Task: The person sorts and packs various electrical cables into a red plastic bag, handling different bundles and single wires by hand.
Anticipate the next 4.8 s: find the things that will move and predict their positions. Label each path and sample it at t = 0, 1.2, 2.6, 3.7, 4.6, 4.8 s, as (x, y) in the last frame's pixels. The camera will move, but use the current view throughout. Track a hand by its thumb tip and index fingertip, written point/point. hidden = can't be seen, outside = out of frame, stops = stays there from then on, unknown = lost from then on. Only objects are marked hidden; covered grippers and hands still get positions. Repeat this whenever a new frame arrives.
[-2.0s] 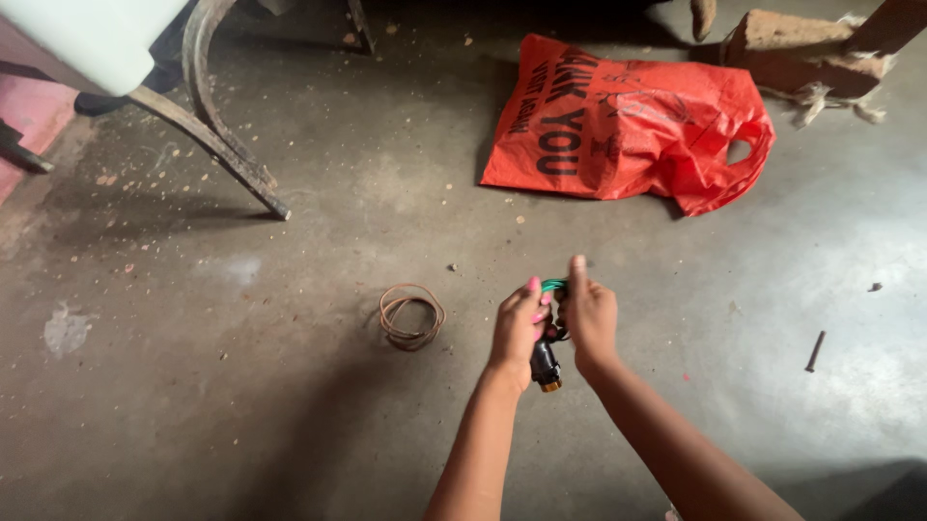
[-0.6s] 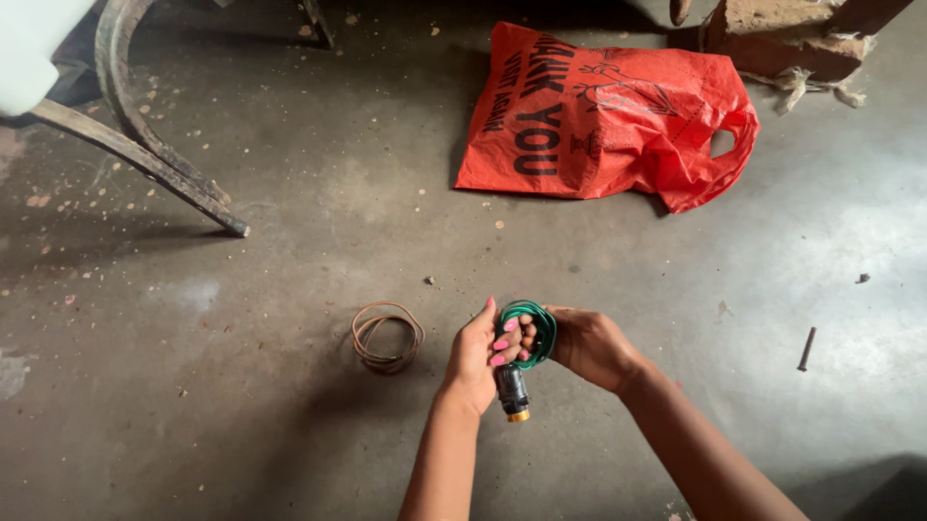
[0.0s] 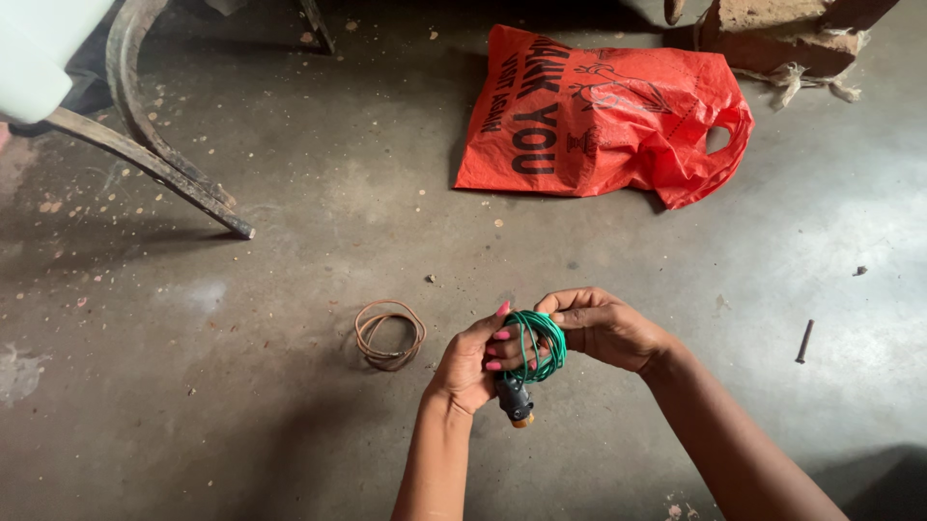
coiled green wire with black bulb holder: (530, 347) (528, 317) (533, 335) (536, 282) (530, 313) (534, 324)
left hand: (501, 301)/(491, 336) (504, 283)/(518, 310) (503, 290)/(507, 322) (528, 277)/(530, 294) (520, 286)/(507, 290) (523, 299)/(514, 300)
right hand: (557, 315)/(540, 321) (529, 305)/(542, 264) (587, 290)/(550, 305) (564, 270)/(560, 253) (538, 305)/(528, 283) (552, 292)/(541, 294)

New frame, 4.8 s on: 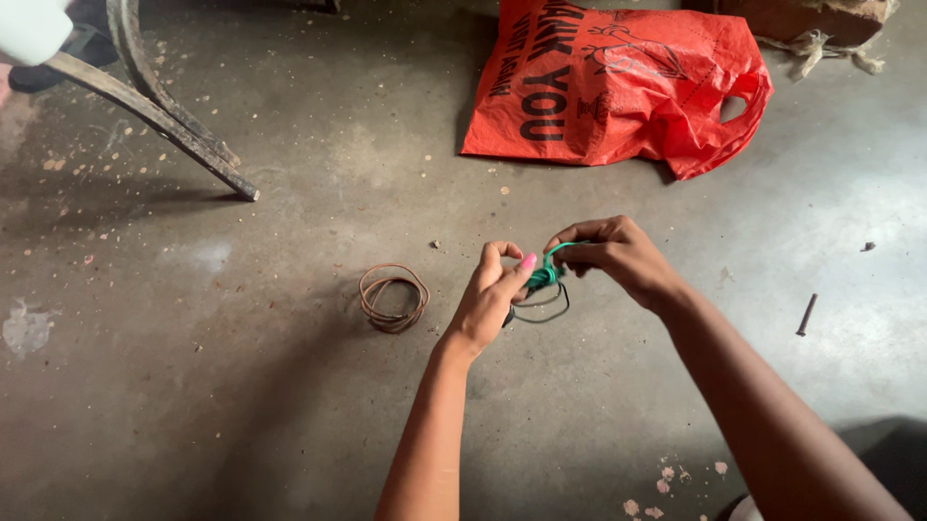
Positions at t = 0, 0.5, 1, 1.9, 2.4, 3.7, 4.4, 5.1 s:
coiled green wire with black bulb holder: (540, 284) (566, 298) (561, 310) (521, 282) (523, 287) (531, 269) (533, 282) (540, 281)
left hand: (529, 258)/(520, 260) (548, 261)/(529, 275) (545, 266)/(533, 283) (508, 251)/(502, 261) (510, 251)/(502, 271) (544, 263)/(532, 236) (523, 257)/(520, 271) (547, 295)/(530, 286)
right hand: (559, 251)/(548, 253) (554, 260)/(546, 261) (547, 249)/(548, 252) (529, 278)/(532, 274) (530, 283)/(534, 275) (542, 278)/(547, 265) (556, 276)/(554, 253) (579, 301)/(546, 279)

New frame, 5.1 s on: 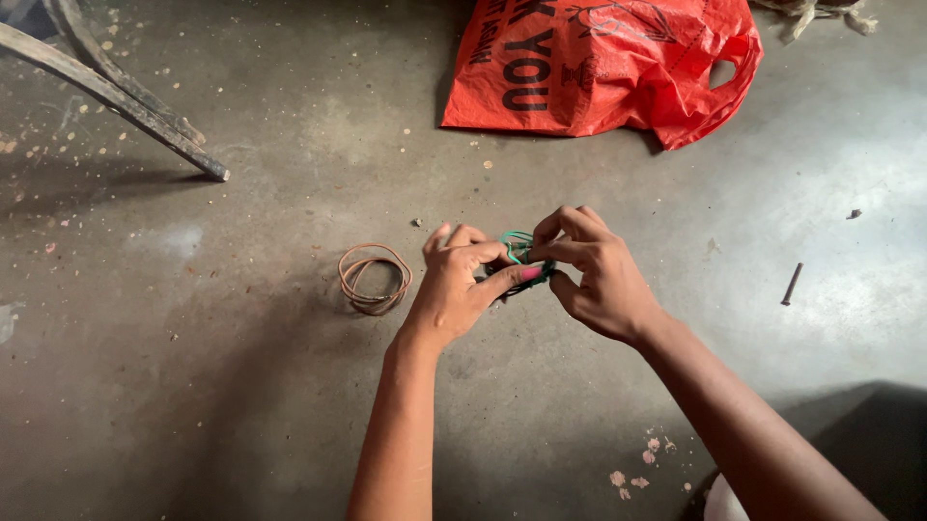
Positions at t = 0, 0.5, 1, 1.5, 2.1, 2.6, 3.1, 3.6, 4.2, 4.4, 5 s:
coiled green wire with black bulb holder: (521, 260) (513, 239) (527, 212) (515, 223) (516, 232) (521, 226) (510, 246) (513, 305) (513, 301) (502, 299) (511, 258)
left hand: (529, 275)/(512, 266) (541, 262)/(526, 247) (542, 245)/(542, 257) (553, 251)/(546, 262) (521, 275)/(531, 238) (519, 255)/(510, 261) (524, 266)/(521, 266) (546, 355)/(526, 266) (517, 278)/(508, 268) (513, 266)/(501, 267) (514, 311)/(476, 263)
right hand: (561, 281)/(528, 258) (543, 244)/(537, 245) (571, 212)/(562, 235) (572, 253)/(564, 252) (557, 266)/(552, 271) (539, 249)/(537, 270) (538, 261)/(535, 271) (538, 289)/(530, 290) (532, 288)/(543, 289) (526, 305)/(538, 301) (530, 264)/(521, 276)

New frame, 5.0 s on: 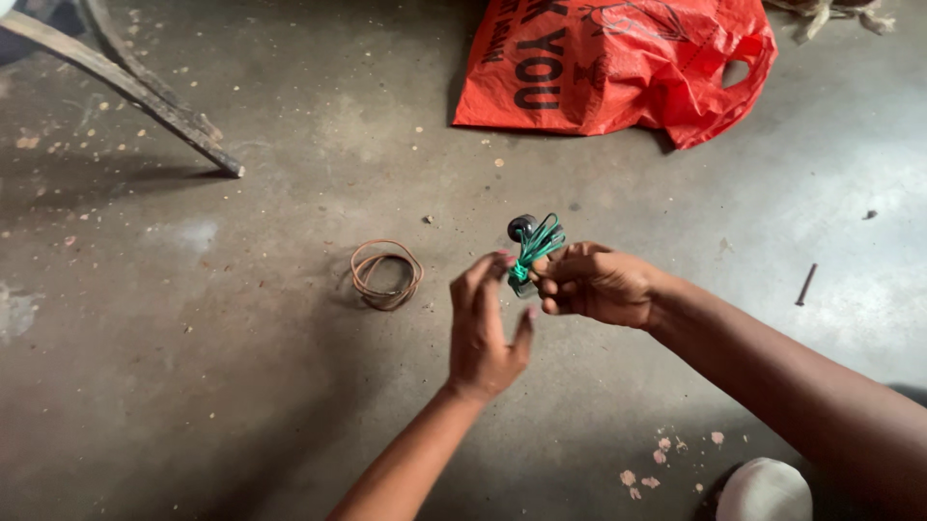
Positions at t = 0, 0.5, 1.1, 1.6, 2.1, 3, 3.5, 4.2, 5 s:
coiled green wire with black bulb holder: (532, 256) (541, 263) (521, 283) (546, 270) (531, 281) (552, 389) (527, 262) (531, 229) (515, 251)
left hand: (535, 308)/(498, 260) (518, 281)/(513, 268) (546, 237)/(524, 263) (483, 217)/(530, 243) (513, 288)/(530, 292) (544, 448)/(521, 406) (489, 230)/(509, 234) (526, 228)/(520, 249) (503, 204)/(482, 239)
right hand: (550, 263)/(541, 275) (560, 278)/(553, 284) (543, 291)/(549, 283) (561, 296)/(548, 298) (544, 297)/(548, 309) (561, 372)/(545, 371) (549, 265)/(546, 277) (561, 230)/(558, 226) (556, 248)/(556, 235)

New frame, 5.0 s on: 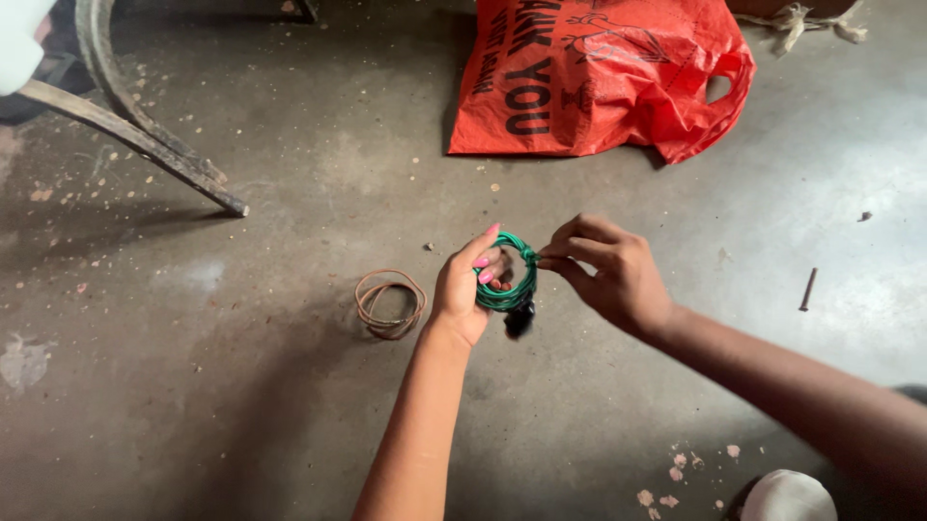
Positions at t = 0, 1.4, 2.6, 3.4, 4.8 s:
coiled green wire with black bulb holder: (505, 272) (527, 260) (518, 288) (511, 318) (473, 244)
left hand: (491, 227)/(473, 262) (497, 247)/(513, 272) (538, 274)/(531, 259) (539, 306)/(530, 297) (520, 256)/(522, 256)
right hand: (545, 267)/(543, 254) (539, 247)/(549, 230) (543, 273)/(545, 267) (576, 301)/(555, 292) (546, 258)/(542, 269)

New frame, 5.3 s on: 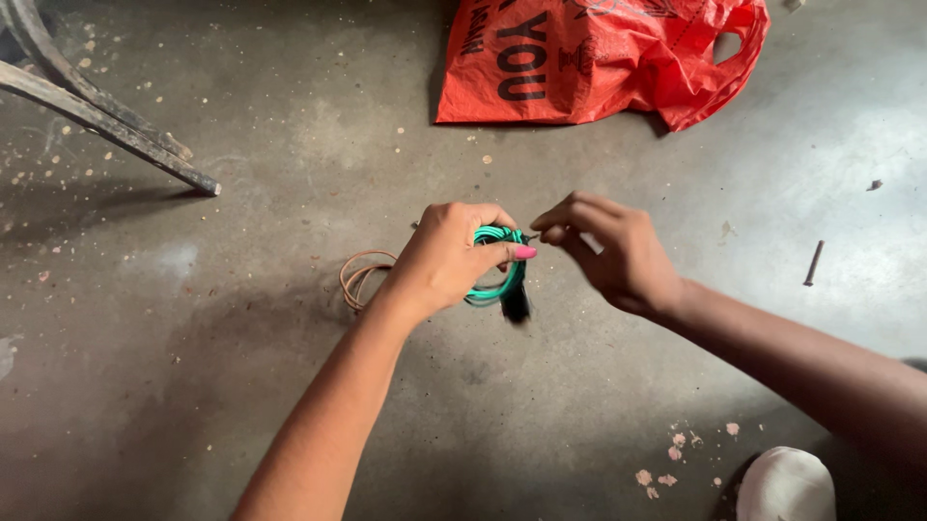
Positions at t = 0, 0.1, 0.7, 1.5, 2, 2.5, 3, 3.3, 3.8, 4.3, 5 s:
coiled green wire with black bulb holder: (497, 265) (501, 244) (511, 257) (518, 246) (508, 254) (512, 249) (516, 240) (530, 247) (574, 200) (637, 135) (695, 101)
left hand: (526, 255)/(515, 247) (518, 244)/(513, 229) (507, 252)/(517, 241) (510, 244)/(521, 232) (518, 229)/(521, 228) (529, 230)/(523, 215) (531, 204)/(541, 200) (548, 221)/(545, 196) (573, 160)/(578, 154) (629, 110)/(611, 107) (557, 141)/(552, 153)
right hand: (560, 225)/(553, 228) (563, 208)/(547, 248) (544, 252)/(542, 265) (557, 225)/(550, 239) (553, 227)/(547, 216) (555, 222)/(558, 216) (548, 241)/(546, 223) (563, 204)/(551, 214) (633, 150)/(590, 176) (628, 125)/(611, 142) (701, 89)/(694, 84)

